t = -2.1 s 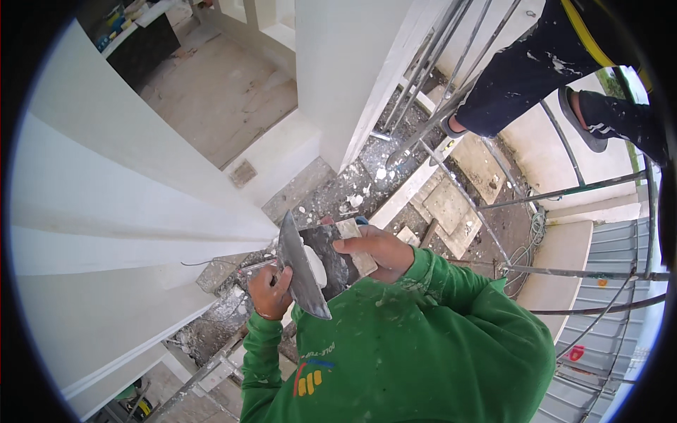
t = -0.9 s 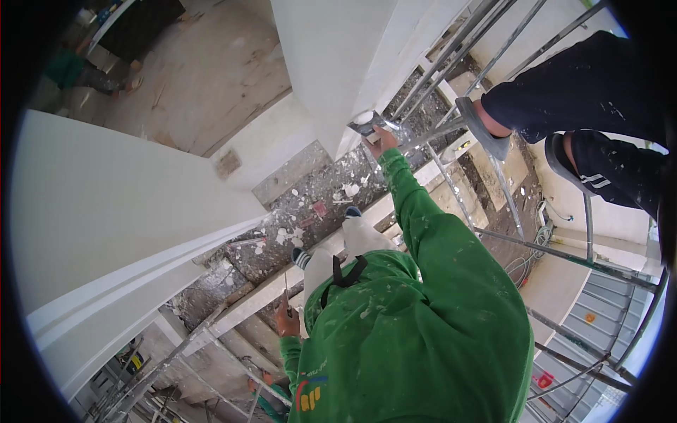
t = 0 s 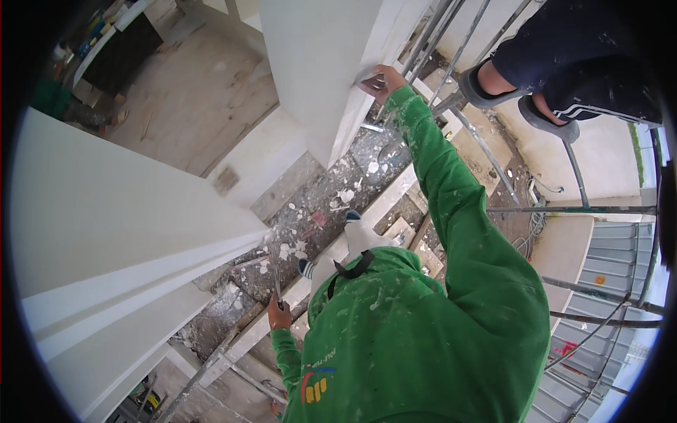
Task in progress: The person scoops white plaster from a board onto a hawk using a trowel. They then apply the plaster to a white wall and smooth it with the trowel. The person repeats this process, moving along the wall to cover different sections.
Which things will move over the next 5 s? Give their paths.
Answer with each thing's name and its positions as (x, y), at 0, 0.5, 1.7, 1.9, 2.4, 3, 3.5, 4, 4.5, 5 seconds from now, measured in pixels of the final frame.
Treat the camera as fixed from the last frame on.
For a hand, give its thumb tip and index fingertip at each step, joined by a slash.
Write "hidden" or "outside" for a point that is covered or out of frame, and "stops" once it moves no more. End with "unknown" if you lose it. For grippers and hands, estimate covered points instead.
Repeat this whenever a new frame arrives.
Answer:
wide metal putty knife with handle: (278, 290) (278, 278) (296, 249) (307, 233) (338, 199) (316, 234) (298, 247) (302, 241) (303, 247) (311, 235)
rectangular metal scraper: (369, 79) (388, 88) (380, 54) (406, 73) (407, 169) (393, 80) (370, 77) (371, 88) (369, 80) (353, 119)
left hand: (284, 303)/(274, 290) (283, 296)/(273, 281) (308, 270)/(295, 262) (315, 255)/(315, 244) (344, 232)/(343, 199) (309, 258)/(311, 230) (300, 264)/(295, 243) (302, 255)/(296, 240) (306, 258)/(300, 244) (321, 250)/(316, 244)
right hand: (373, 68)/(373, 68) (397, 89)/(393, 85) (390, 46)/(384, 44) (412, 89)/(408, 83) (418, 185)/(404, 169) (398, 97)/(391, 78) (369, 88)/(363, 75) (375, 102)/(372, 88) (369, 87)/(365, 77) (361, 131)/(351, 120)

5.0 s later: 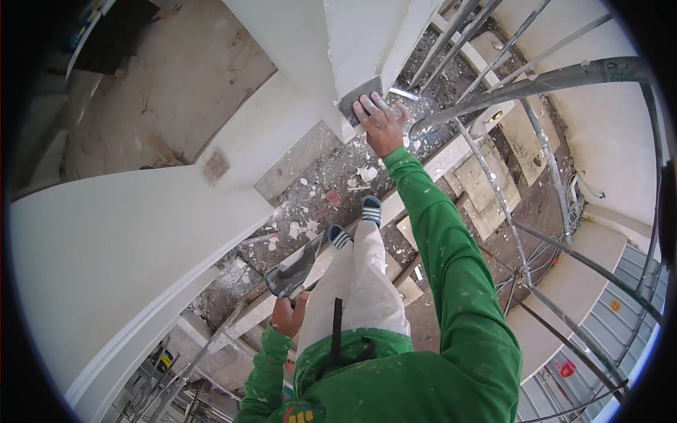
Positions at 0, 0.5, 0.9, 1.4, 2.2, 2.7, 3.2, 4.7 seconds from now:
wide metal putty knife with handle: (293, 273) (361, 311) (292, 364) (261, 343) (257, 329) (277, 350) (279, 347) (268, 344)
rectangular metal scraper: (362, 103) (484, 300) (482, 208) (372, 112) (377, 41) (513, 56) (401, 134) outside
left hand: (303, 296)/(299, 284) (328, 359)/(361, 316) (276, 402)/(293, 357) (275, 379)/(265, 344) (272, 366)/(265, 328) (277, 390)/(287, 352) (284, 400)/(289, 353) (276, 386)/(279, 343)
right hand: (373, 120)/(356, 106) (475, 309)/(486, 300) (489, 236)/(478, 226) (381, 109)/(378, 105) (394, 22)/(386, 22) (561, 167)/(545, 118) (424, 158)/(407, 138) unknown

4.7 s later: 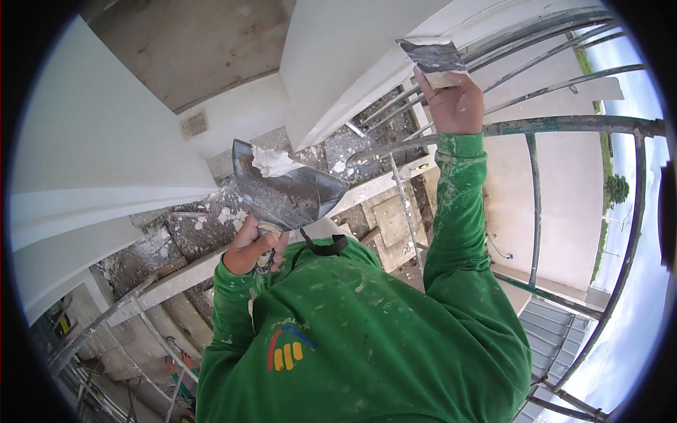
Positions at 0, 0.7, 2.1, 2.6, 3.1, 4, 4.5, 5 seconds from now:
wide metal putty knife with handle: (281, 197) (288, 195) (319, 207) (364, 215) (317, 183) (206, 222) (221, 198) (290, 203)
rectangular metal scraper: (435, 61) (371, 204) (419, 190) (411, 187) (385, 199) (420, 36) (422, 38) (355, 182)
left hand: (273, 235)/(282, 205) (271, 219)/(288, 192) (312, 203)/(316, 189) (340, 229)/(358, 222) (305, 196)/(320, 164) (227, 241)/(225, 245) (241, 224)/(238, 223) (258, 238)/(284, 235)
right hand: (452, 74)/(443, 65) (391, 203)/(380, 198) (428, 173)/(411, 175) (412, 209)/(415, 174) (409, 177)/(386, 168) (382, 53)/(425, 39) (389, 58)/(433, 44) (341, 199)/(336, 157)

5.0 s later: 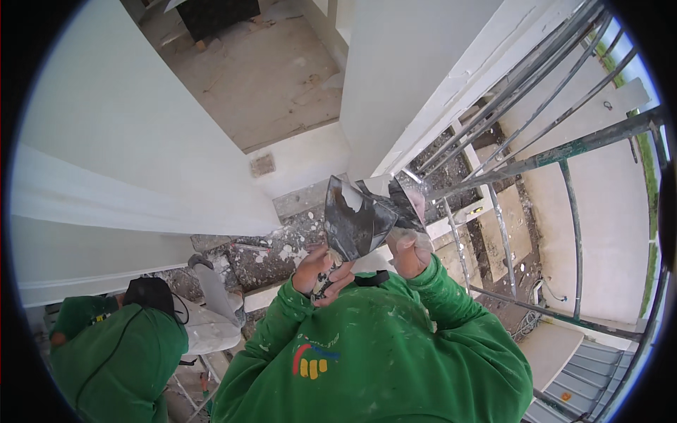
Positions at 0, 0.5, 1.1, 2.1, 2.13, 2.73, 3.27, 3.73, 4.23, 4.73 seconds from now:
wide metal putty knife with handle: (351, 226) (345, 226) (286, 240) (306, 195) (301, 188) (302, 178) (318, 50) outside outside outside
rectangular metal scraper: (403, 207) (382, 233) (452, 102) (411, 181) (411, 175) (365, 93) (309, 9) outside outside outside
left hand: (323, 252)/(345, 253) (324, 239)/(338, 214) (296, 255)/(287, 245) (321, 241)/(322, 226) (319, 233)/(317, 219) (306, 209)/(299, 207) (295, 58)/(293, 78) outside outside outside
right hand: (392, 221)/(388, 188) (389, 220)/(376, 215) (435, 106)/(460, 101) (405, 205)/(401, 178) (406, 200)/(401, 175) (363, 103)/(360, 86) (295, 2)/(302, 9) outside outside outside

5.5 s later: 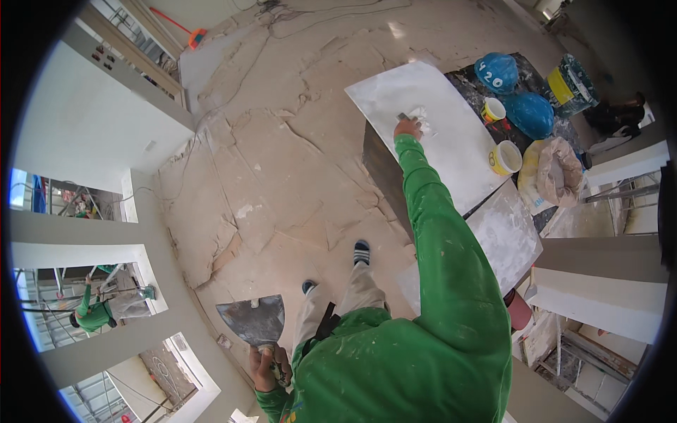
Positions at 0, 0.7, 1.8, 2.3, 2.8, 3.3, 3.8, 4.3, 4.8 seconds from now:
wide metal putty knife with handle: (256, 324) (348, 217) (326, 259) (292, 317) outside outside outside (159, 421) outside
rectangular metal scraper: (406, 121) (423, 145) (423, 134) (412, 181) (238, 395) outside (138, 417) (144, 415) (149, 407)
left hand: (267, 350)/(266, 340) (343, 251)/(348, 234) (327, 291)/(328, 272) (296, 350)/(300, 328) outside outside outside (164, 422)/(156, 419) outside
right hand: (400, 124)/(402, 123) (428, 151)/(422, 145) (436, 137)/(423, 135) (418, 187)/(411, 181) (251, 397)/(233, 396) outside (138, 416)/(138, 415) (148, 413)/(146, 416) (151, 410)/(148, 407)

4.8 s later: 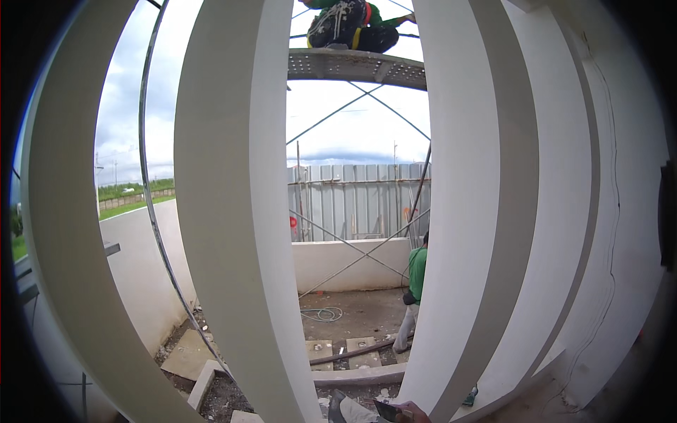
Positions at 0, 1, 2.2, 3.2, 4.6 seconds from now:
wide metal putty knife with handle: (341, 409) (394, 387) (353, 407) (333, 407) (300, 391)
rectangular metal scraper: (389, 411) (404, 380) (411, 384) (421, 358) (237, 306)
left hand: outside/(352, 417) (397, 403)/(395, 409) (364, 417)/(362, 418) (348, 415)/(345, 415) (316, 380)/(316, 382)
right hand: (386, 417)/(385, 404) (401, 368)/(390, 379) (412, 383)/(415, 382) (426, 360)/(425, 358) (243, 308)/(246, 313)

